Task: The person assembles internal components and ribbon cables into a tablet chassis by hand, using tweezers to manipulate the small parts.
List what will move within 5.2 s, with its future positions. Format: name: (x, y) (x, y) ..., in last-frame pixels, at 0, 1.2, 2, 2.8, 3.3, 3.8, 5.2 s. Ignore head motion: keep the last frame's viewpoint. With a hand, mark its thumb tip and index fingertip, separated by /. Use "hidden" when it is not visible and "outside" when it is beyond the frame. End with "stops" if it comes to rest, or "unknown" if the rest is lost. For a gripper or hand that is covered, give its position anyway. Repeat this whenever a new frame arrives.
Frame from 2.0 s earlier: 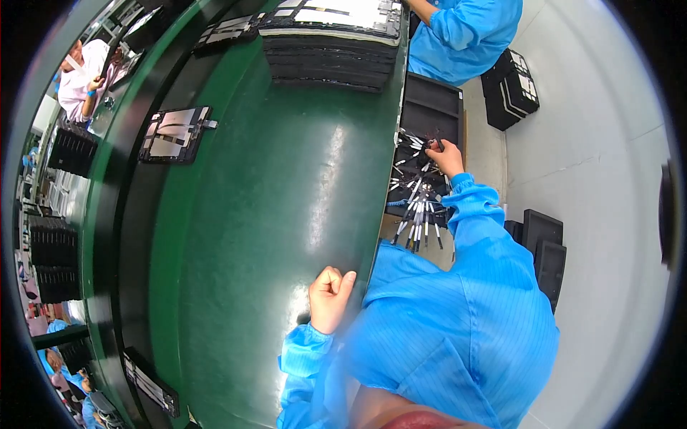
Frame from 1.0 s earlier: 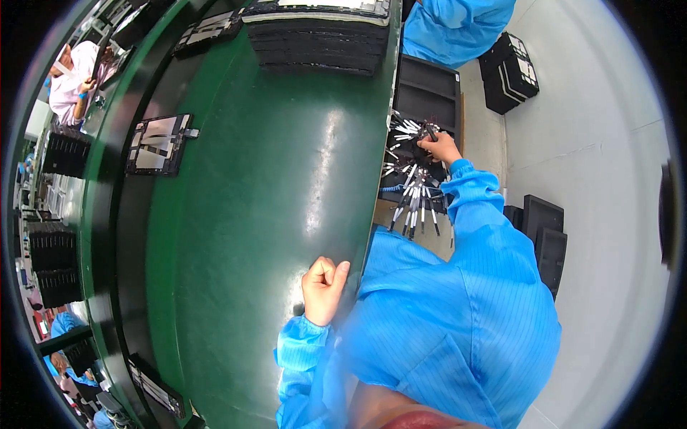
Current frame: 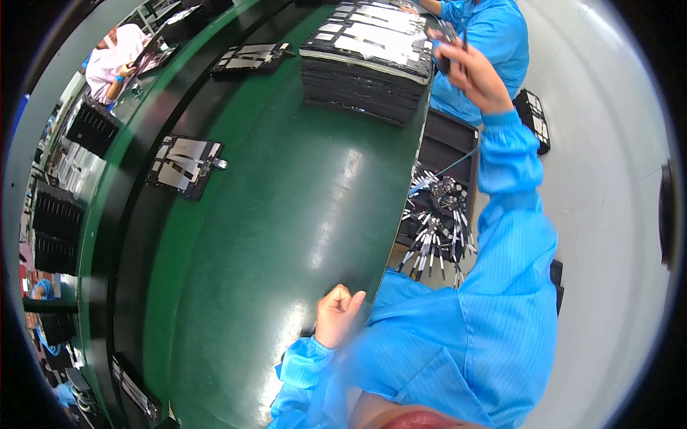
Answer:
black tweezers: (465, 41) outside (399, 12) hidden hidden hidden (313, 164)
black ribbon cable: (444, 51) (393, 3) (385, 17) hidden hidden hidden hidden
tablet chassis with silver back plate: (184, 165) (184, 165) (184, 165) (184, 165) (184, 165) (183, 160) (252, 227)
left hand: (362, 294)/(342, 309) (373, 272)/(352, 287) (378, 251)/(357, 268) (334, 317)/(305, 298) (200, 214)/(173, 205) (186, 202)/(168, 197) (286, 268)/(275, 258)
right hand: (443, 47)/(435, 54) outside (403, 22)/(398, 11) (402, 27)/(403, 22) (327, 54)/(320, 50) (209, 155)/(206, 148) (304, 158)/(293, 188)

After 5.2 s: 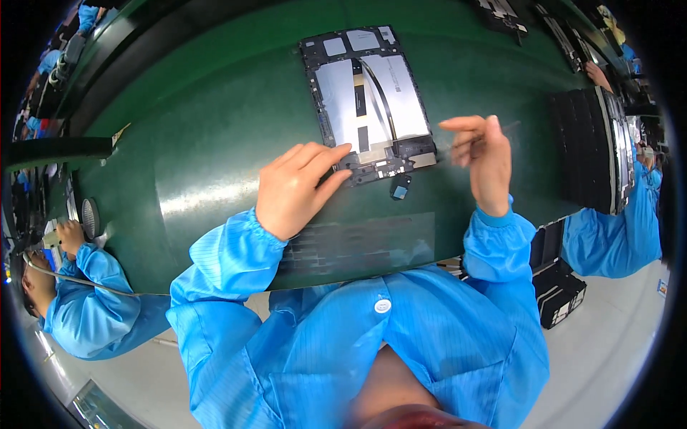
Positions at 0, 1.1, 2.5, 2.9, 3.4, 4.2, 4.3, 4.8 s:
black tweezers: (485, 133) (384, 165) (381, 167) (388, 173) (399, 185) (398, 191) (397, 194) (451, 155)
left hand: (342, 174)/(345, 154) (348, 187)/(347, 177) (325, 206)/(348, 185) (325, 204)/(352, 182) (326, 200)/(347, 178) (328, 201)/(344, 185) (327, 201)/(342, 184) (356, 236)/(379, 220)
right hand: (486, 118)/(442, 123) (363, 180)/(357, 158) (366, 180)/(354, 159) (377, 176)/(363, 156) (382, 189)/(369, 171) (380, 193)/(366, 178) (379, 195)/(365, 180) (448, 154)/(426, 137)

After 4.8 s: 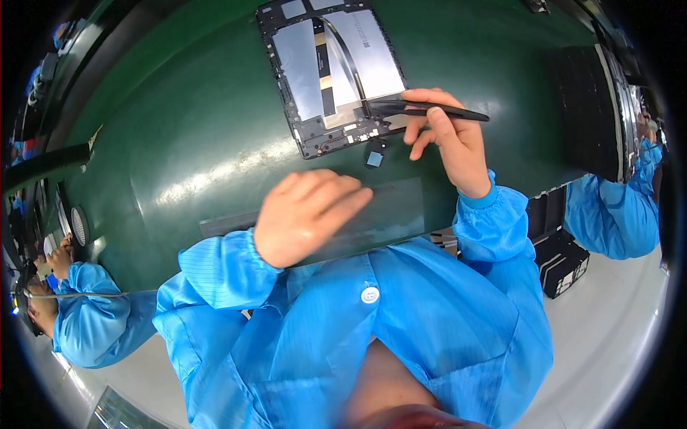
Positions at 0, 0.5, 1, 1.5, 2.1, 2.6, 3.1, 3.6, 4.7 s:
black tweezers: (435, 109) (435, 151) (442, 151) (439, 142) (403, 151) (381, 152) (392, 141) (384, 142) (308, 83)
left hand: (336, 211)/(360, 190) (365, 205)/(392, 187) (352, 208)/(382, 192) (349, 202)/(384, 187) (332, 215)/(363, 198) (327, 210)/(364, 199) (325, 209)/(362, 198) unknown
right hand: (430, 109)/(404, 92) (426, 146)/(407, 141) (435, 145)/(420, 133) (432, 141)/(414, 134) (384, 168)/(390, 155) (369, 171)/(376, 161) (370, 164)/(379, 152) (364, 165)/(372, 156) (289, 97)/(296, 98)

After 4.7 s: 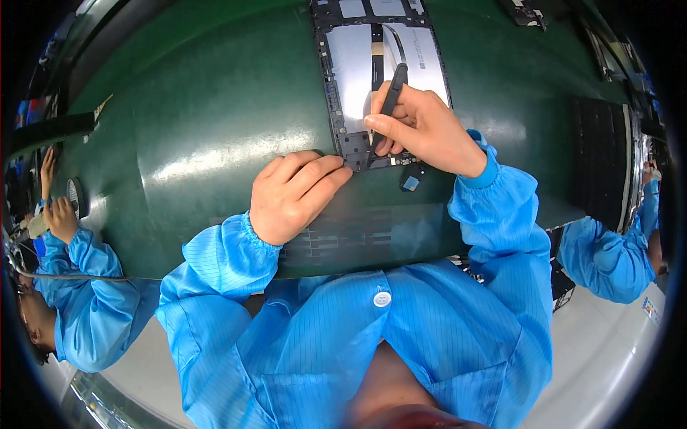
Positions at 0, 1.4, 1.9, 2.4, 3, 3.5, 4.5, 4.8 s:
black tweezers: (388, 109) (428, 130) (429, 129) (422, 127) (440, 122) (480, 94) (470, 76) (494, 118)
tablet chassis with silver back plate: (381, 77) (388, 82) (386, 82) (383, 84) (390, 85) outside (227, 15) (227, 15)
tablet chassis with silver back plate: hidden hidden outside outside outside outside (287, 40) (393, 83)
left hand: (327, 187)/(343, 168) (331, 185)/(366, 174) (334, 187)/(371, 171) (330, 184)/(370, 170) (335, 185)/(371, 165) (349, 12)/outside (192, 61)/(200, 54) (314, 130)/(306, 88)
right hand: (368, 121)/(369, 119) (409, 143)/(415, 132) (406, 137)/(414, 135) (400, 134)/(409, 133) (414, 128)/(421, 127) (471, 85)/(459, 76) (459, 65)/(440, 51) (468, 117)/(475, 92)

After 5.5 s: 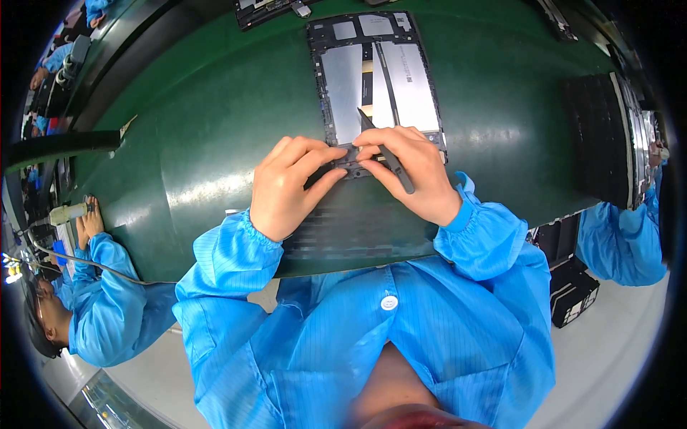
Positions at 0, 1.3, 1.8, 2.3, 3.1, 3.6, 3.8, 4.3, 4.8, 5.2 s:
black tweezers: (389, 156) (409, 162) (412, 180) (442, 180) (422, 219) (416, 212) (432, 172) (381, 121) (376, 125) (376, 123)
tablet chassis with silver back plate: (376, 91) (378, 96) (379, 98) (378, 98) (383, 104) (383, 104) (383, 104) (380, 96) stops
left hand: (337, 173)/(339, 154) (333, 201)/(359, 177) (336, 200)/(359, 176) (329, 205)/(353, 180) (363, 265)/(384, 251) (361, 263)/(384, 249) (361, 261)/(384, 248) (332, 200)/(346, 186) (328, 202)/(345, 184) (329, 204)/(351, 184)
right hand: (372, 168)/(366, 140) (391, 167)/(377, 143) (395, 182)/(379, 167) (420, 180)/(406, 170) (404, 229)/(411, 219) (397, 225)/(405, 218) (413, 176)/(415, 176) (363, 129)/(366, 131) (357, 133)/(364, 133) (357, 131)/(362, 132)

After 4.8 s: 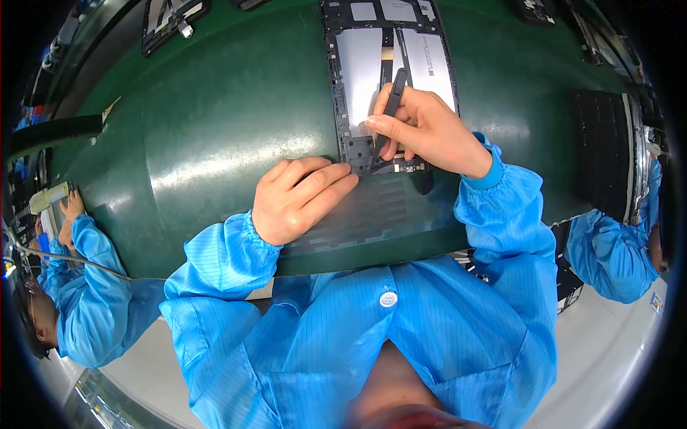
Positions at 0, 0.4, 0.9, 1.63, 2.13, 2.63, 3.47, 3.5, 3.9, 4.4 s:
black tweezers: (389, 113) (389, 111) (430, 126) (434, 127) (432, 124) (474, 146) (415, 205) (415, 207) (441, 206) (481, 138)
tablet chassis with silver back plate: (391, 82) (391, 80) (394, 82) (395, 86) (390, 86) (405, 45) outside stops
tablet chassis with silver back plate: (251, 3) (251, 3) (251, 3) (251, 3) (251, 3) (251, 3) outside outside (240, 17) (448, 93)
left hand: (329, 193)/(349, 175) (329, 195)/(356, 175) (333, 194)/(365, 173) (336, 192)/(373, 171) (342, 182)/(381, 167) (371, 123)/(391, 92) (174, 14)/(168, 26) (175, 13)/(167, 25) (180, 28)/(175, 21) (349, 139)/(331, 89)
right hand: (369, 120)/(373, 120) (368, 118)/(371, 118) (411, 134)/(417, 129) (413, 130)/(420, 131) (411, 125)/(418, 128) (462, 143)/(457, 132) (404, 219)/(397, 197) (404, 219)/(397, 197) (413, 215)/(423, 181) (446, 167)/(472, 107)

